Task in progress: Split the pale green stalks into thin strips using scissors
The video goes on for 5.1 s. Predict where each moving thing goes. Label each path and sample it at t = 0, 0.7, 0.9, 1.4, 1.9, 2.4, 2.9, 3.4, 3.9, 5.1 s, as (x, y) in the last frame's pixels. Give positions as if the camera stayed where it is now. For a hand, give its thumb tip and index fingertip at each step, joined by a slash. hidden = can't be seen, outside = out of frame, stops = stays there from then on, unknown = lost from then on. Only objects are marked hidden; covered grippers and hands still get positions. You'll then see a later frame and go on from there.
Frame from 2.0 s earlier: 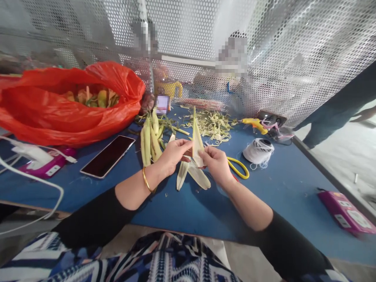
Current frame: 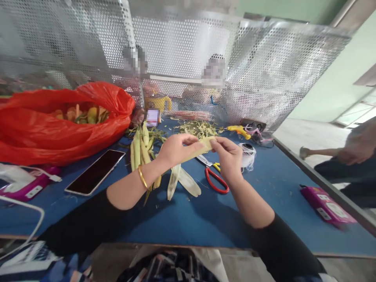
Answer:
pale green corn husk leaf: (199, 148) (197, 150) (186, 149) (182, 141) (182, 140) (185, 146) (181, 148) (187, 158) (196, 173) (192, 170)
scissors with red and yellow handles: (211, 171) (211, 171) (212, 169) (210, 161) (211, 157) (211, 158) (211, 164) (208, 169) stops
left hand: (202, 146)/(200, 144) (200, 149)/(199, 152) (194, 144)/(193, 145) (189, 136)/(187, 139) (189, 137)/(187, 139) (193, 142)/(192, 144) (191, 139)/(190, 137) (192, 143)/(184, 143) (193, 147)/(192, 148) (194, 147)/(189, 148)
right hand: (212, 142)/(210, 142) (213, 148)/(210, 148) (223, 179)/(218, 170) (209, 167)/(207, 152) (203, 162)/(205, 157) (203, 161)/(202, 160) (211, 165)/(210, 160) (190, 141)/(193, 144) (191, 148)/(194, 151) (195, 140)/(197, 149)

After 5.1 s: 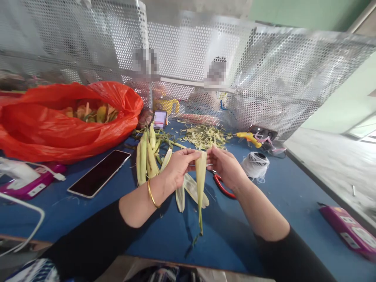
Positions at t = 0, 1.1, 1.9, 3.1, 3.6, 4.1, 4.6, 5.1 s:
pale green corn husk leaf: (201, 179) (200, 181) (198, 177) (192, 180) (187, 172) (189, 172) (202, 177) (206, 180)
left hand: (204, 154)/(199, 155) (206, 155)/(202, 160) (202, 152)/(200, 159) (194, 151)/(195, 157) (191, 149)/(188, 159) (192, 149)/(190, 156) (205, 154)/(205, 160) (201, 155)/(203, 159)
right hand: (207, 147)/(208, 156) (202, 155)/(206, 159) (201, 153)/(205, 158) (193, 161)/(198, 166) (202, 172)/(198, 174) (241, 147)/(228, 144) (205, 153)/(208, 158) (202, 157)/(204, 159)

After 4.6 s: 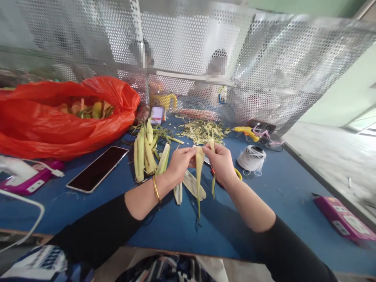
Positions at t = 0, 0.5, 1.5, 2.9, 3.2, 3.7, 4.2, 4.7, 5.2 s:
pale green corn husk leaf: (199, 171) (202, 174) (203, 174) (199, 173) (196, 168) (197, 168) (197, 162) (190, 157) (181, 153)
left hand: (202, 148)/(202, 154) (198, 149)/(200, 153) (198, 150)/(199, 153) (195, 150)/(196, 153) (192, 147)/(193, 150) (195, 150)/(195, 154) (196, 148)/(196, 153) (187, 148)/(188, 152) (182, 144)/(182, 147)
right hand: (202, 147)/(205, 152) (198, 151)/(201, 153) (200, 150)/(203, 154) (198, 152)/(201, 157) (192, 153)/(198, 156) (195, 153)/(201, 157) (196, 153)/(202, 158) (201, 156)/(203, 160) (322, 179)/(313, 179)

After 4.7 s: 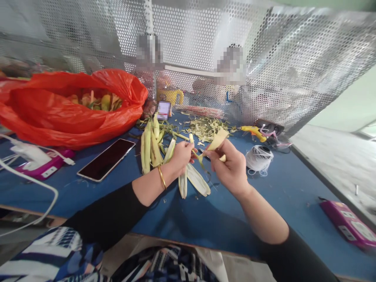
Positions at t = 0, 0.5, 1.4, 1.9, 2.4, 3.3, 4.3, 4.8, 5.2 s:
pale green corn husk leaf: (197, 154) (187, 149) (200, 153) (198, 157) (205, 167) (185, 135) (117, 113) (99, 111) (164, 130)
pale green corn husk leaf: (169, 154) (169, 154) (169, 154) (169, 154) (169, 154) (169, 154) (169, 154) (164, 164) (203, 131)
left hand: (193, 145)/(194, 148) (188, 140)/(188, 144) (211, 144)/(209, 151) (208, 148)/(209, 151) (216, 156)/(216, 162) (189, 128)/(190, 130) (127, 102)/(133, 110) (114, 97)/(116, 107) (180, 132)/(179, 135)
right hand: (208, 152)/(210, 156) (346, 177)/(335, 177) (202, 153)/(206, 155) (214, 138)/(207, 148) (205, 143)/(197, 151) (192, 155)/(196, 168) (182, 161)/(176, 160) (175, 146)/(173, 151) (201, 145)/(201, 146)

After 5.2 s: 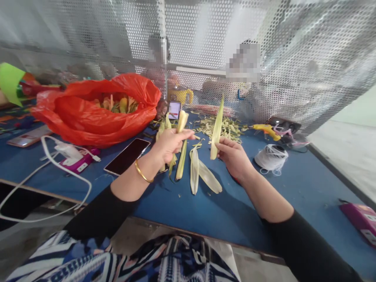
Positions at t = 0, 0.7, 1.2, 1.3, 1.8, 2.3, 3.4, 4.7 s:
pale green corn husk leaf: (179, 131) (193, 139) (205, 139) (209, 141) (210, 137) (207, 121) (214, 121) (207, 131)
scissors with red and yellow handles: (240, 169) (240, 169) (240, 169) (240, 169) (234, 166) (241, 160) (243, 159) (242, 164)
pale green corn husk leaf: (217, 132) (208, 141) (219, 146) (222, 148) (222, 145) (218, 128) (222, 129) (222, 157)
left hand: (194, 132)/(193, 136) (206, 142)/(203, 145) (216, 146)/(213, 144) (221, 152)/(214, 151) (217, 147)/(214, 149) (212, 128)/(211, 133) (219, 128)/(217, 131) (222, 135)/(217, 137)
right hand: (215, 144)/(214, 145) (212, 147)/(215, 151) (220, 146)/(219, 148) (223, 148)/(220, 150) (241, 171)/(235, 164) (230, 161)/(228, 154) (232, 154)/(230, 156) (222, 136)/(224, 138)

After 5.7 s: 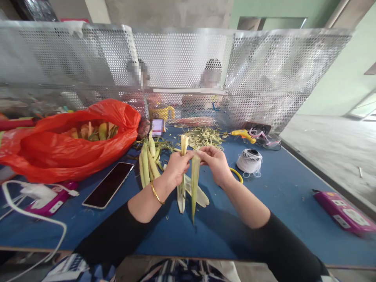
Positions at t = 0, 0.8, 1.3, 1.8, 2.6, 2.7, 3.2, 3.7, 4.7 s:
pale green corn husk leaf: (184, 150) (181, 153) (171, 152) (171, 151) (189, 158) (191, 159) (192, 161) (186, 158) (163, 145)
pale green corn husk leaf: (195, 177) (193, 180) (195, 183) (231, 194) (198, 174) (198, 174) (197, 174) (201, 175) (199, 179)
left hand: (196, 152)/(195, 156) (191, 153)/(187, 157) (180, 150)/(179, 153) (181, 148)/(179, 150) (198, 149)/(199, 162) (199, 151)/(199, 163) (203, 157)/(202, 164) (193, 153)/(196, 161) (168, 146)/(171, 151)
right hand: (194, 152)/(199, 155) (196, 154)/(199, 159) (232, 227)/(219, 243) (255, 173)/(249, 172) (198, 146)/(202, 151) (198, 146)/(203, 151) (198, 145)/(200, 150) (204, 146)/(204, 149) (192, 153)/(192, 150)

